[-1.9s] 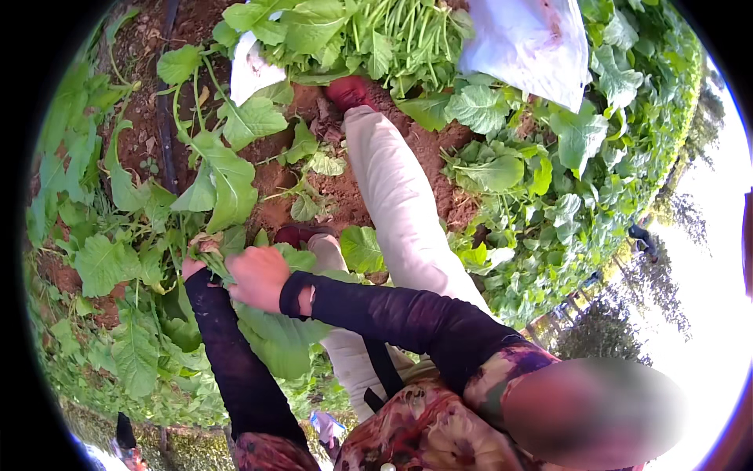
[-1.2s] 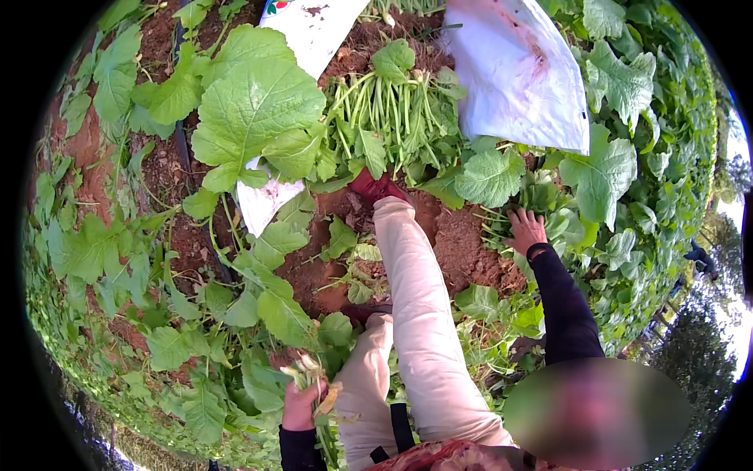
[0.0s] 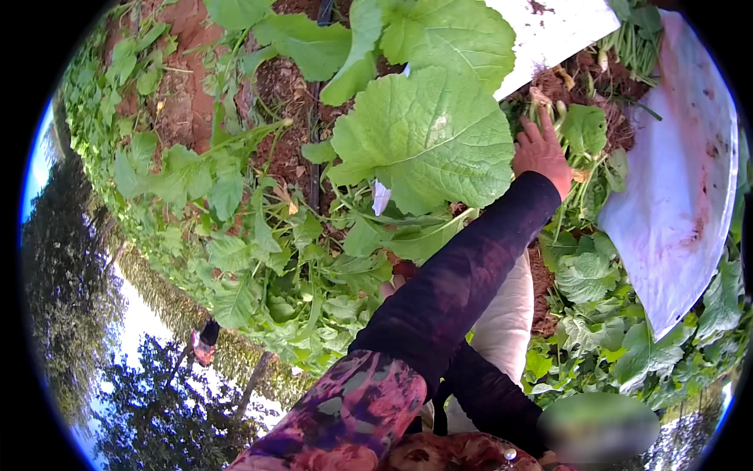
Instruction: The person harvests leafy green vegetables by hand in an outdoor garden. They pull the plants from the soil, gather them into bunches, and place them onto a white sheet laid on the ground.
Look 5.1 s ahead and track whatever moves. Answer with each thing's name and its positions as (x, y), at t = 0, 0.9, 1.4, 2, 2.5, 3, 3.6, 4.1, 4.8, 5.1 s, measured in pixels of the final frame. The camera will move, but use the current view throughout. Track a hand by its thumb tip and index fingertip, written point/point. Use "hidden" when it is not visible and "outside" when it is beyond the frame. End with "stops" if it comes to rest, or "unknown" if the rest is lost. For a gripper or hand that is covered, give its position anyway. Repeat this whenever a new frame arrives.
bunch of long leafy stalks: hidden (301, 221) (294, 215) (295, 207) (304, 211) (291, 219) (295, 201) (309, 187) (275, 203) (294, 239)
left hand: (570, 173)/(535, 107) (374, 261)/(376, 254) (309, 201)/(304, 196) (311, 196)/(305, 196) (306, 203)/(307, 207) (296, 208)/(302, 218) (300, 186)/(301, 185) (316, 188)/(316, 189) (282, 192)/(293, 203) (292, 229)/(306, 237)
right hand: (388, 310)/(394, 298) (409, 319)/(410, 318) (407, 314)/(409, 313) (404, 312)/(404, 309) (402, 310)/(401, 307) (401, 312)/(402, 305) (399, 310)/(399, 305) (399, 310)/(398, 306) (392, 310)/(391, 302) (369, 290)/(370, 280)

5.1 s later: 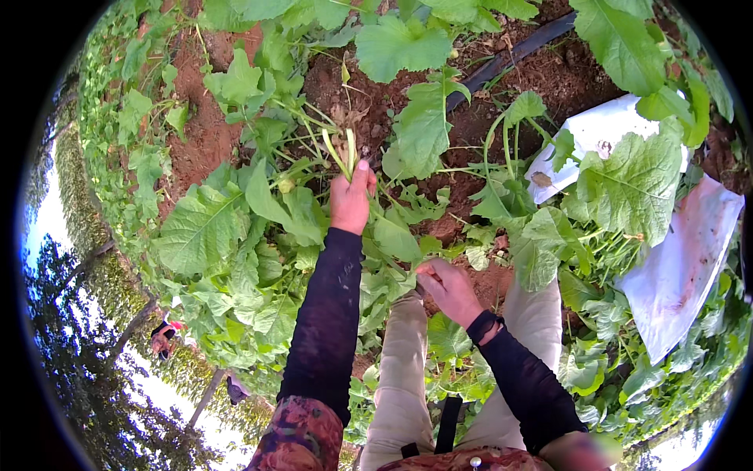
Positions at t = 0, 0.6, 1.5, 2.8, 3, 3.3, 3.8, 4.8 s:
bunch of long leafy stalks: (351, 177) (476, 374) (359, 172) (342, 202) (337, 217) (336, 220) (350, 199) (387, 240)
left hand: (362, 162)/(371, 182) (493, 378)/(485, 370) (357, 174)/(348, 171) (346, 195)/(347, 193) (333, 198)/(337, 198) (331, 184)/(332, 183) (359, 193)/(359, 206) (383, 215)/(390, 221)
right hand: (424, 281)/(423, 269) (649, 288)/(636, 282) (434, 280)/(435, 271) (429, 265)/(428, 258) (429, 267)/(430, 261) (435, 267)/(434, 261) (431, 270)/(431, 262) (408, 298)/(411, 284)

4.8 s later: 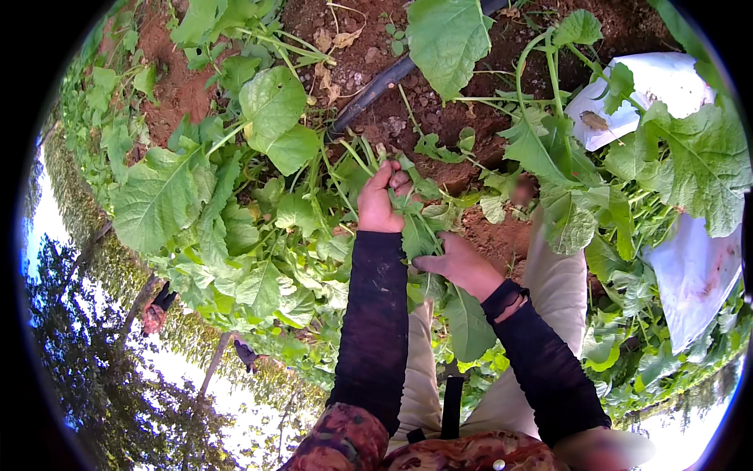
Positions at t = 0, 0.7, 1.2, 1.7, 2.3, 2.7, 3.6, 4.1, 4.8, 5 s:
bunch of long leafy stalks: (388, 188) (331, 151) (339, 152) (591, 250) hidden hidden hidden hidden hidden hidden
bunch of leafy greens with soil-covered roots: hidden hidden hidden hidden hidden hidden (356, 156) (328, 163) (272, 131) (275, 129)
handful of green leaves: hidden (472, 248) (479, 244) (476, 259) (472, 274) (469, 283) (471, 272) (459, 274) stops
left hand: (383, 156)/(392, 164) (342, 137)/(331, 148) (360, 148)/(339, 157) (573, 241)/(587, 213) (669, 227)/(681, 194) (328, 128)/(320, 122) (374, 151)/(354, 159) (330, 172)/(321, 167) (256, 116)/(260, 103) (275, 128)/(276, 117)
right hand: (415, 260)/(419, 242) (431, 258)/(438, 211) (436, 253)/(447, 211) (421, 241)/(408, 232) (437, 260)/(438, 252) (430, 300)/(430, 291) (423, 287)/(425, 273) (434, 282)/(433, 279) stops

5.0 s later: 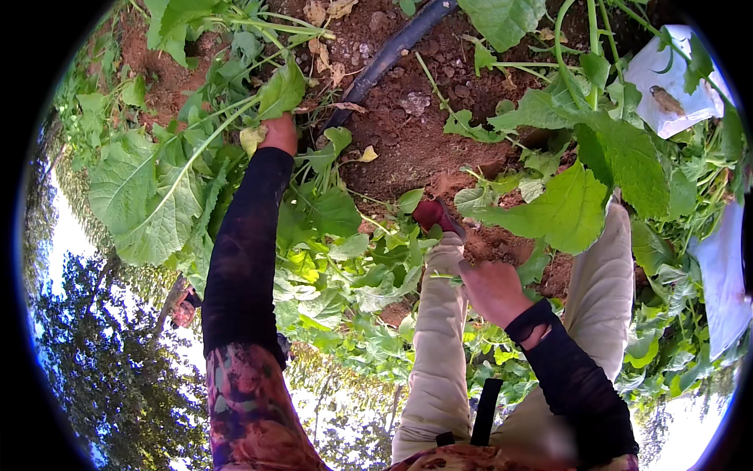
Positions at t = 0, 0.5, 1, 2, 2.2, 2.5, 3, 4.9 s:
bunch of leafy greens with soil-covered roots: (280, 120) (281, 169) (322, 165) (307, 192) (329, 196) (326, 190) (361, 225) (482, 284)
handful of green leaves: (500, 273) (499, 268) (505, 270) (505, 268) (509, 269) (508, 271) (476, 247) (658, 403)
left hand: (281, 119)/(279, 107) (290, 165)/(278, 156) (327, 171)/(319, 169) (320, 189)/(300, 187) (336, 184)/(313, 180) (334, 187)/(321, 182) (382, 222)/(373, 209) (413, 216)/(408, 193)
right hand: (469, 285)/(471, 274) (464, 282)/(465, 272) (469, 284)/(469, 272) (465, 290)/(468, 279) (472, 287)/(472, 280) (471, 290)/(472, 278) (445, 269)/(457, 234) (592, 423)/(667, 370)

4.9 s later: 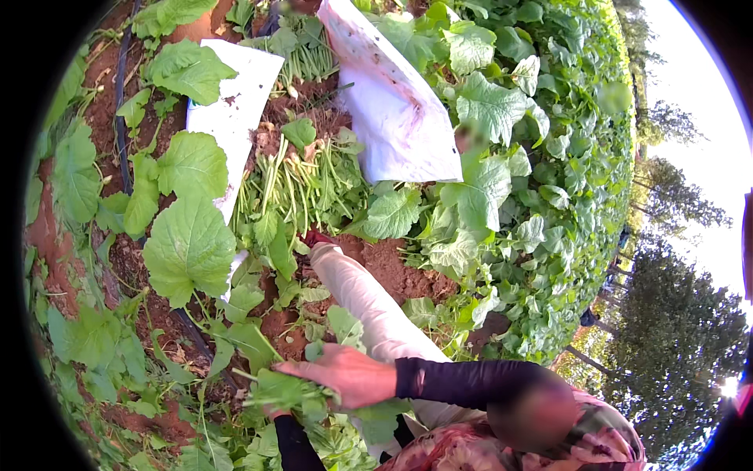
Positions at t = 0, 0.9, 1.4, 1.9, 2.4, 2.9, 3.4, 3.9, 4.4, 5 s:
bunch of leafy greens with soil-covered roots: (277, 392) (278, 166) (269, 184) (289, 170) (274, 171) hidden hidden hidden hidden hidden
handful of green leaves: (329, 359) (434, 256) (444, 242) hidden hidden hidden hidden hidden hidden hidden
bunch of leafy greens with pale stems: hidden hidden hidden hidden hidden hidden hidden hidden (225, 404) (233, 434)
white sack with a colored logo: (226, 118) (226, 118) (226, 118) (232, 125) (182, 130) (193, 196) stops
left hand: (277, 383)/(270, 377) (287, 172)/(262, 164) (276, 198)/(255, 177) (299, 201)/(274, 178) (283, 197)/(244, 179) (277, 230)/(264, 223) (237, 403)/(224, 396) (221, 402)/(219, 401) (229, 407)/(228, 407) (231, 430)/(225, 431)
right hand: (333, 395)/(288, 363) (454, 269)/(449, 239) (412, 261)/(403, 237) (253, 95)/(264, 102) (133, 93)/(135, 101) (304, 311)/(304, 315) (320, 426)/(317, 425) (331, 425)/(329, 423) (332, 420)/(330, 419) (313, 424)/(307, 420)

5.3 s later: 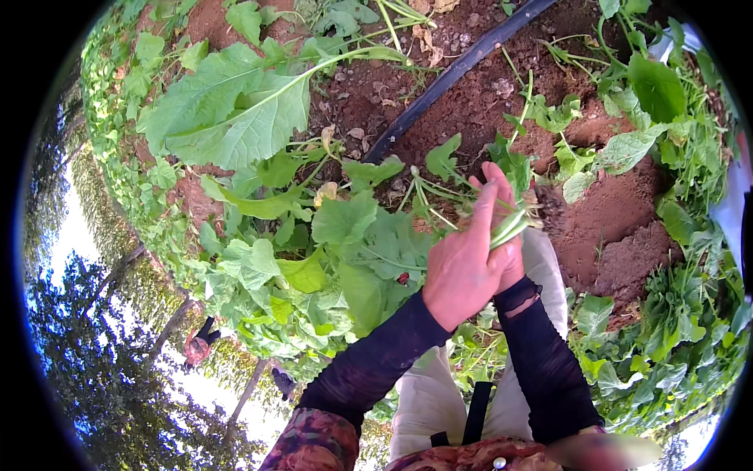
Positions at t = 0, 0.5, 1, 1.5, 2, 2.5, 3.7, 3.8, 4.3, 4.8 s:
bunch of leafy greens with pale stems: (500, 230) (421, 208) (417, 195) (352, 182) (350, 181) (346, 179) (354, 215) (351, 216) (345, 232) (351, 207)
left hand: (497, 246)/(481, 185) (447, 200)/(438, 208) (414, 169)/(421, 186) (362, 174)/(349, 176) (350, 180)/(346, 178) (354, 169)/(356, 159) (357, 222)/(345, 213) (358, 218)/(347, 213) (349, 235)/(340, 231) (364, 216)/(329, 190)
right hand: (503, 201)/(490, 170) (418, 273)/(424, 237) (436, 261)/(438, 217) (408, 295)/(396, 265) (410, 291)/(401, 267) (411, 286)/(403, 265) (410, 286)/(406, 266) (410, 286)/(406, 265) (415, 286)/(414, 273) (413, 294)/(414, 280)

